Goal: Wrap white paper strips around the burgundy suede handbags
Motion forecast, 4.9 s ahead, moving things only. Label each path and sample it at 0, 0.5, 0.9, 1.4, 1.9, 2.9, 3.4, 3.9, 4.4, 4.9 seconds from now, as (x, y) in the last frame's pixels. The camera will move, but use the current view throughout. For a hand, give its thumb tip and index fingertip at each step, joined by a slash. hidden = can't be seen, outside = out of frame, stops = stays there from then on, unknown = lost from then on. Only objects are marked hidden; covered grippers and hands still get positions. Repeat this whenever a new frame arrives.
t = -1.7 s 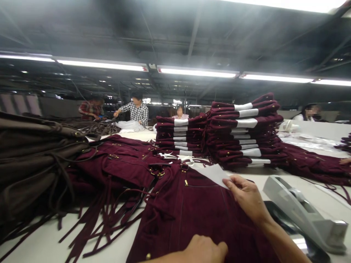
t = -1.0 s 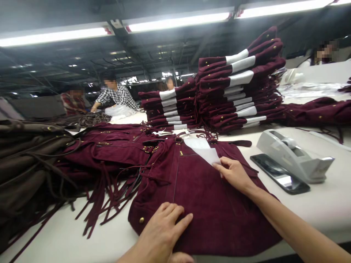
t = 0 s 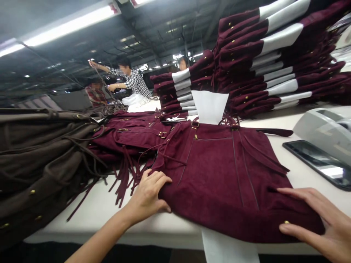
burgundy suede handbag: (222, 181) (226, 193) (225, 179) (221, 174) (218, 171) (214, 175) (219, 178) (217, 178) (215, 162) (213, 161)
left hand: (168, 201)/(171, 185) (161, 229)/(157, 194) (184, 194)/(181, 187) (187, 184)/(184, 179) (185, 174)/(185, 172) (216, 216)/(216, 203) (210, 187)/(205, 181) (200, 196)/(197, 196) (197, 164)/(190, 165) (196, 158)/(193, 160)

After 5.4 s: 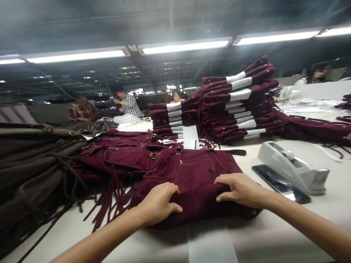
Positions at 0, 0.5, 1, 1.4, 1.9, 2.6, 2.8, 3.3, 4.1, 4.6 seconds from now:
burgundy suede handbag: (195, 184) (195, 181) (195, 180) (194, 175) (196, 175) (195, 173) (194, 174) (193, 174) (198, 184) (198, 187)
left hand: (179, 211)/(178, 199) (179, 181)/(178, 187) (170, 204)/(168, 186) (171, 187)/(173, 185) (166, 191)/(176, 185) (160, 188)/(172, 184) (157, 200)/(171, 184) (152, 195)/(169, 180) (159, 210)/(178, 202) (165, 221)/(183, 194)
right hand: (216, 197)/(220, 192) (208, 181)/(213, 181) (217, 193)/(212, 182) (220, 185)/(211, 180) (251, 189)/(240, 188) (251, 198)/(237, 194) (251, 206)/(231, 193) (238, 197)/(221, 179) (242, 213)/(228, 186) (221, 206)/(210, 200)

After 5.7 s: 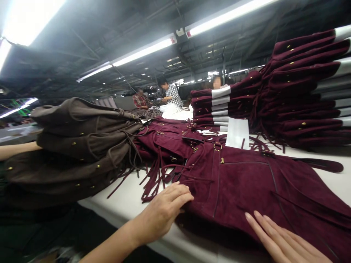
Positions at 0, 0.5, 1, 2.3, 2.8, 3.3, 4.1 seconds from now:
burgundy suede handbag: (247, 199) (246, 198) (250, 196) (238, 195) (241, 206) (242, 212) (245, 189)
left hand: (178, 206)/(194, 201) (180, 204)/(187, 205) (174, 209)/(188, 196) unknown

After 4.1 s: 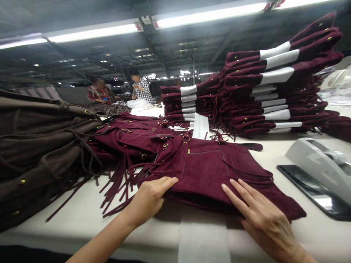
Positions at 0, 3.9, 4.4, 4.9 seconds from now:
burgundy suede handbag: (208, 175) (212, 187) stops
white paper strip: (204, 237) (206, 123) (212, 115) (204, 164)
right hand: (246, 207)/(225, 189) (212, 129)/(212, 132) (206, 129)/(206, 131) (213, 167)/(207, 163)

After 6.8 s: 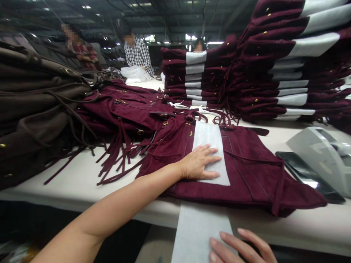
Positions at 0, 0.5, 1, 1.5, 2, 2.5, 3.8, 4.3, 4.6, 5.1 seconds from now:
white paper strip: (210, 157) (208, 160) (207, 164) (208, 163) (209, 163) (208, 164) (211, 159) (207, 152) stops

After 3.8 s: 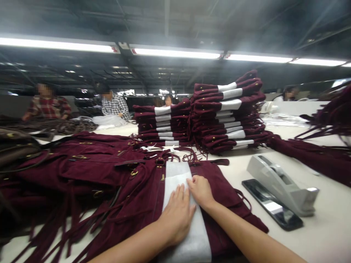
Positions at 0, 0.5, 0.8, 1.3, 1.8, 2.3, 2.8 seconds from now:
white paper strip: (185, 208) (179, 201) (180, 201) (179, 200) (179, 199) (178, 206) (180, 214)
piece of clear tape: hidden hidden (294, 174) (297, 177) (313, 192) (321, 211) (188, 177)
left hand: (190, 205)/(185, 188) (189, 212)/(189, 191) (189, 210)/(189, 191) (190, 210)/(190, 191) (189, 211)/(189, 191) (190, 212)/(189, 192) (192, 217)/(189, 193)
right hand: (188, 179)/(188, 185) (227, 166)/(225, 165) (293, 169)/(296, 176) (296, 175)/(301, 181) (317, 192)/(324, 203) (322, 208)/(324, 215) (188, 175)/(192, 178)

